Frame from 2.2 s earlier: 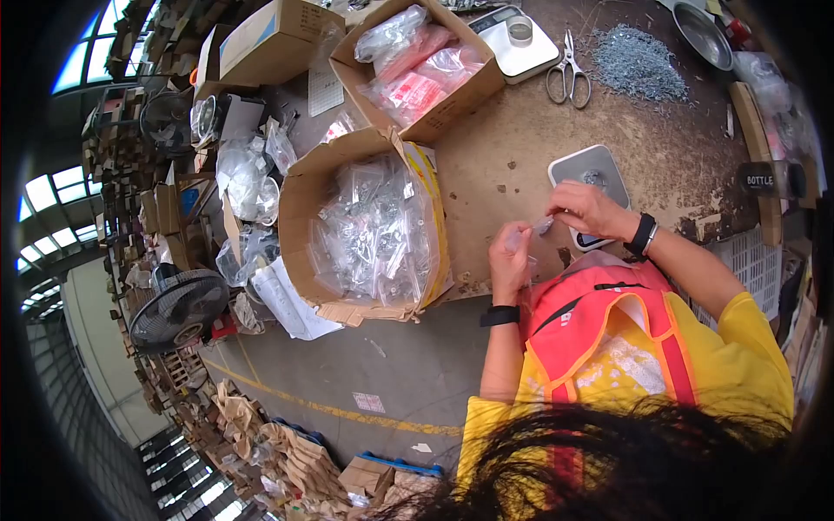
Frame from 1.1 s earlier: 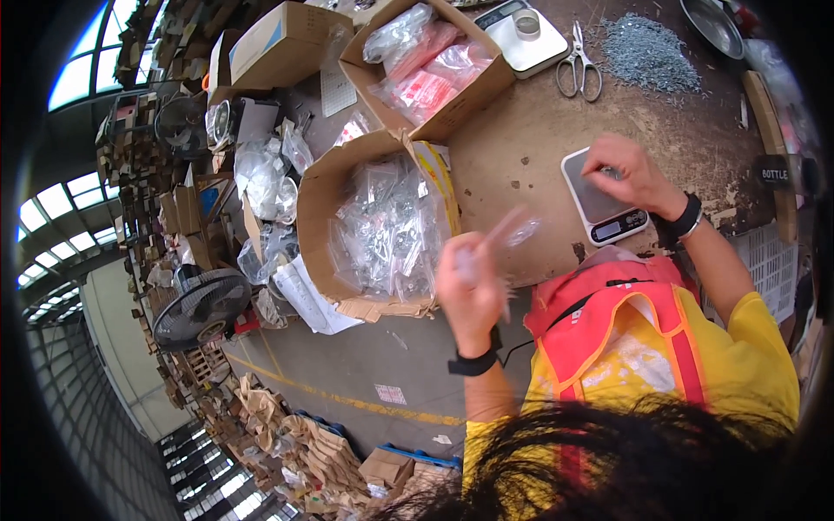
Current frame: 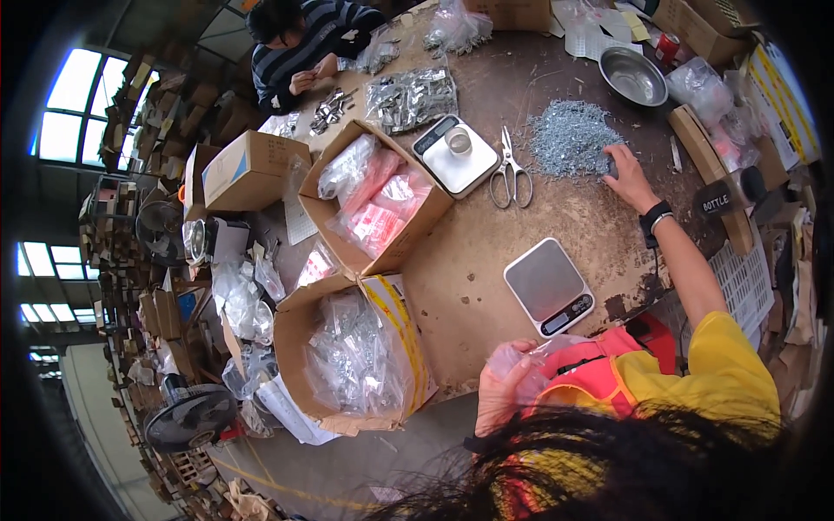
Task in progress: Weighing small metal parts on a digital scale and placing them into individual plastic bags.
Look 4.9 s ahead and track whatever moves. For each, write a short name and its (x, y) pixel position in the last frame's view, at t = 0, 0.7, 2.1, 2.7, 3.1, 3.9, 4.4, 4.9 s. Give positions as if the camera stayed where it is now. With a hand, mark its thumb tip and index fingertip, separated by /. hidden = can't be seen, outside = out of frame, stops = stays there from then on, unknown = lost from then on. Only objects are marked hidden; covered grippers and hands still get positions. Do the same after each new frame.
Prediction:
small clear cup for metal parts: (611, 164) (616, 163) (546, 275) stops
bunch of empty plastic bags: (509, 362) (515, 362) (497, 346) (461, 360) (462, 355) (458, 366) (462, 361) (462, 358)
small clear zip bag: hidden hidden (512, 330) (462, 340) (463, 332) (463, 346) (467, 343) (469, 340)
left hand: (528, 360)/(528, 348) (531, 358)/(528, 347) (516, 333)/(514, 335) (470, 338)/(472, 338) (474, 333)/(476, 333) (469, 348)/(471, 347) (473, 344)/(475, 346) (475, 343)/(476, 344)
right hand: (610, 176)/(609, 150) (613, 173)/(615, 149) (521, 326)/(527, 313) (606, 199)/(623, 176) (595, 163)/(598, 159) (551, 270)/(549, 265) stops

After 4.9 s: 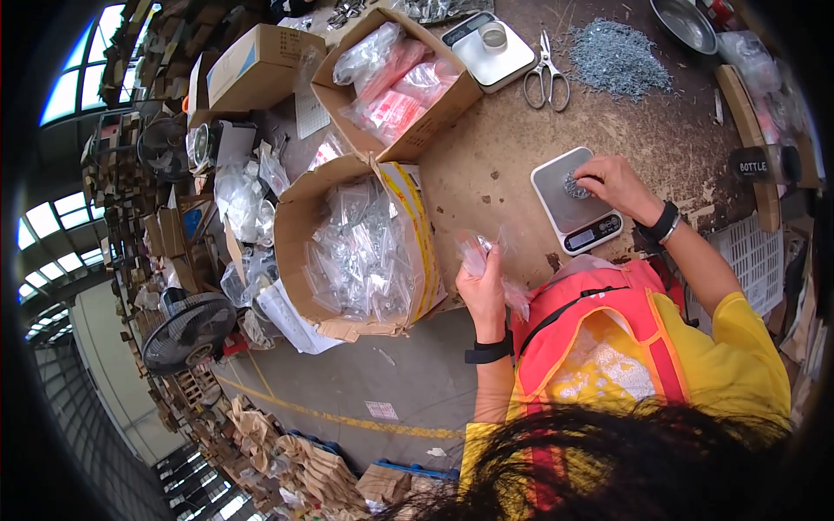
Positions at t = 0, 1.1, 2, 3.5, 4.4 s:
small clear cup for metal parts: (576, 186) (576, 186) (576, 186) (576, 186) (565, 203)
bunch of empty plastic bags: (478, 262) (480, 262) (479, 262) (473, 264) (477, 243)
small clear zip bag: (487, 242) (491, 241) (489, 241) (484, 244) (486, 220)
left hand: (494, 247)/(495, 248) (497, 247)/(497, 250) (496, 247)/(496, 249) (488, 248)/(481, 250) (491, 227)/(485, 230)
right hand: (584, 183)/(582, 179) (586, 183)/(583, 178) (593, 187)/(594, 170) (629, 148)/(632, 121) (565, 218)/(559, 178)

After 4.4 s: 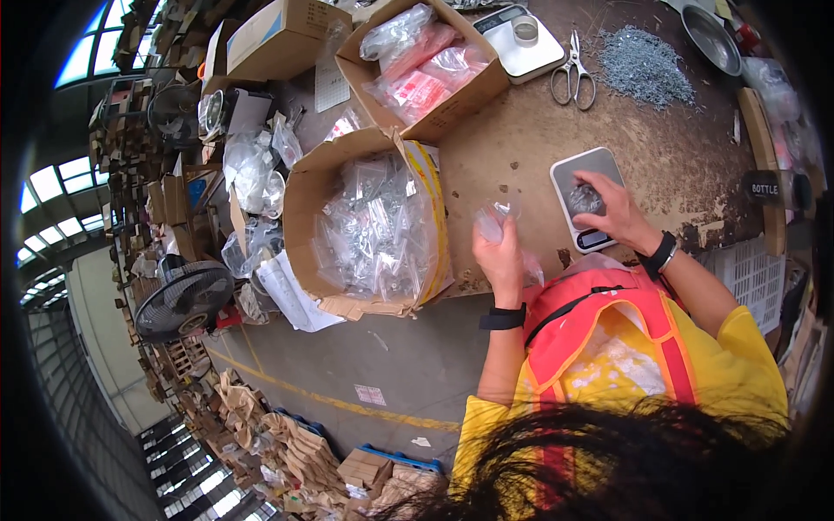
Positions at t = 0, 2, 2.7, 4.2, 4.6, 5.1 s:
small clear cup for metal parts: (584, 199) (659, 97) (601, 178) stops
bunch of empty plastic bags: (493, 231) (499, 235) (500, 233) (522, 231) (520, 232) (372, 271)
small clear zip bag: (503, 208) (527, 216) (530, 221) (546, 229) (545, 228) (460, 241)
left hand: (508, 215)/(501, 218) (516, 229)/(518, 220) (514, 232)/(518, 228) (537, 222)/(535, 220) (539, 225)/(539, 224) (398, 244)/(389, 239)
right hand: (582, 215)/(580, 174) (644, 98)/(655, 91) (604, 199)/(601, 165) (559, 223)/(563, 212) (552, 227)/(558, 213) (599, 203)/(605, 193)

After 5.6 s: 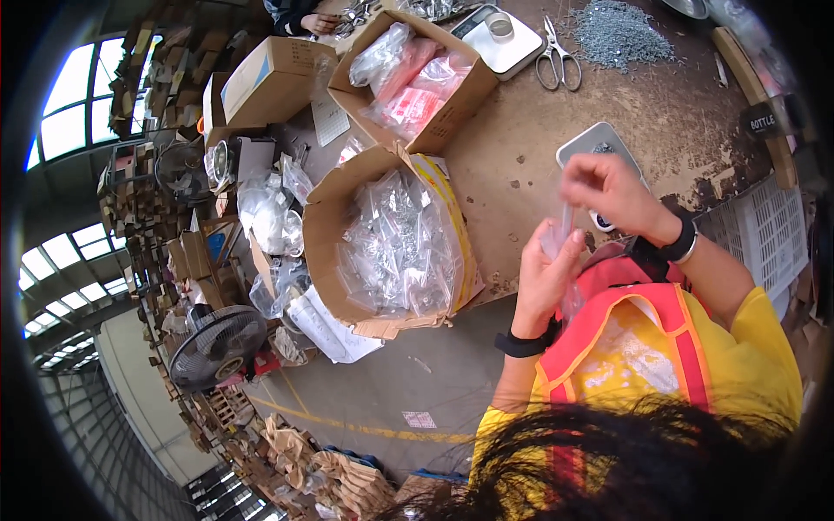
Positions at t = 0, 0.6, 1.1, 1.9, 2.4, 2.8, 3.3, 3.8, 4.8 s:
small clear cup for metal parts: (603, 155) (603, 155) (603, 155) (603, 155) (603, 155) (603, 155) (597, 184) (580, 203) (695, 80)
bunch of empty plastic bags: (553, 245) (528, 220) (531, 223) (523, 238) (525, 237) (522, 234) (533, 221) (553, 228) (523, 240)
small clear zip bag: (567, 216) (576, 201) (578, 206) (532, 218) (533, 218) (535, 215) (545, 204) (564, 215) (544, 219)
left hand: (574, 233)/(570, 232) (550, 200)/(551, 201) (553, 207)/(551, 211) (535, 221)/(533, 222) (538, 221)/(535, 221) (534, 223)/(531, 217) (537, 209)/(528, 208) (559, 216)/(555, 212) (534, 233)/(534, 226)
right hand: (564, 192)/(567, 191) (582, 177)/(600, 186) (593, 188)/(607, 185) (614, 160)/(618, 157) (611, 162)/(613, 157) (632, 130)/(633, 103) (600, 204)/(593, 166) (581, 222)/(581, 193) (690, 92)/(696, 72)

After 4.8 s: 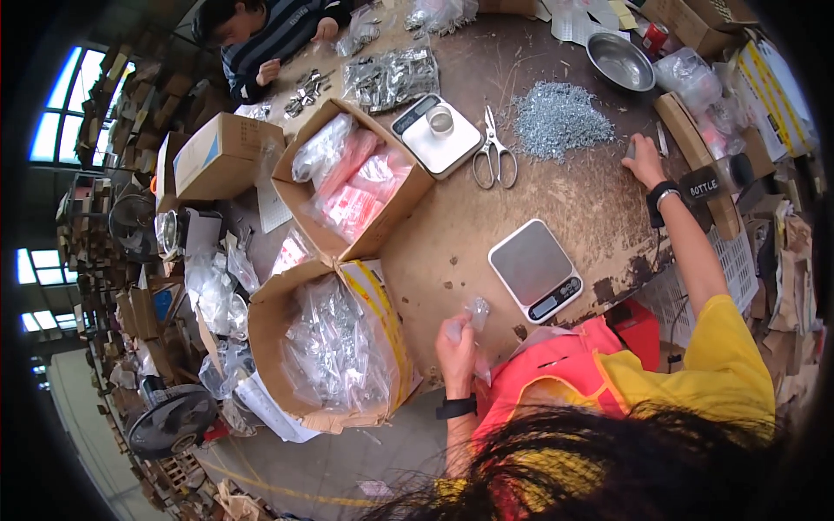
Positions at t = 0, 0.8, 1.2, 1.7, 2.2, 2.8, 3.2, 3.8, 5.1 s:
small clear cup for metal parts: (632, 150) (588, 175) (595, 144) (581, 187) (536, 265) (543, 255) stops
bunch of empty plastic bags: (457, 333) (452, 332) (455, 333) (451, 335) (463, 330) (468, 327) (480, 320) (485, 320) (474, 332)
small clear zip bag: (477, 313) (473, 311) (473, 314) (471, 315) (489, 324) (493, 314) (500, 309) (502, 309) hidden
left hand: (468, 326)/(468, 319) (462, 322)/(464, 320) (464, 327)/(465, 317) (462, 324)/(464, 318) (478, 322)/(479, 326) (481, 315)/(478, 309) (490, 308)/(487, 303) (496, 309)/(495, 308) (449, 300)/(461, 302)
right hand: (626, 162)/(633, 141) (583, 186)/(591, 159) (592, 153)/(596, 130) (576, 200)/(583, 173) (542, 288)/(530, 266) (512, 311)/(509, 307) (513, 301)/(510, 288) (509, 306)/(507, 292) (516, 317)/(521, 313)

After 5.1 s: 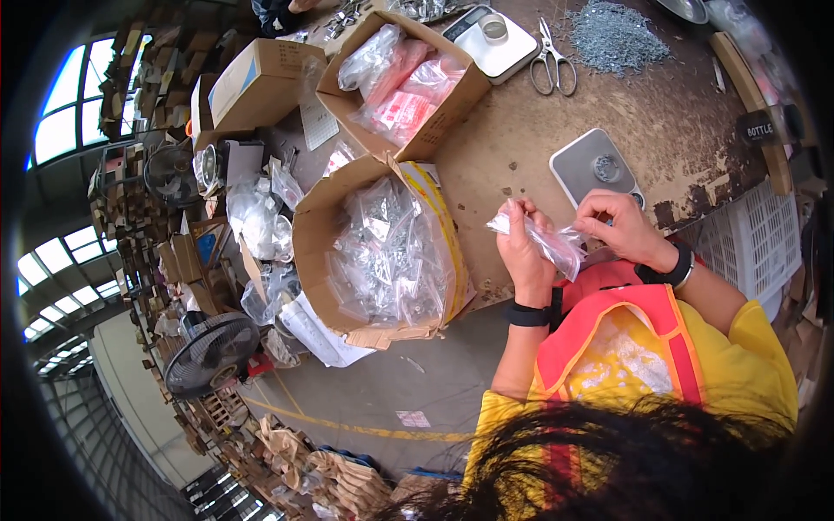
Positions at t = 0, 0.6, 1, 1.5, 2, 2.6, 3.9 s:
bunch of empty plastic bags: (536, 238) (526, 257) (530, 242) (516, 254) (513, 251) (543, 240) (494, 244)
small clear zip bag: (567, 237) (566, 191) (571, 199) (526, 233) (524, 230) (564, 220) (510, 220)
left hand: (510, 202)/(522, 205) (488, 215)/(504, 211) (543, 216)/(541, 216) (534, 234)/(534, 237) (529, 232)/(529, 237) (568, 229)/(564, 234) (507, 228)/(503, 230)
right hand: (580, 225)/(585, 223) (599, 173)/(595, 182) (596, 178)/(595, 186) (626, 71)/(637, 61) (639, 85)/(640, 87) (577, 216)/(569, 183) (602, 196)/(601, 152)

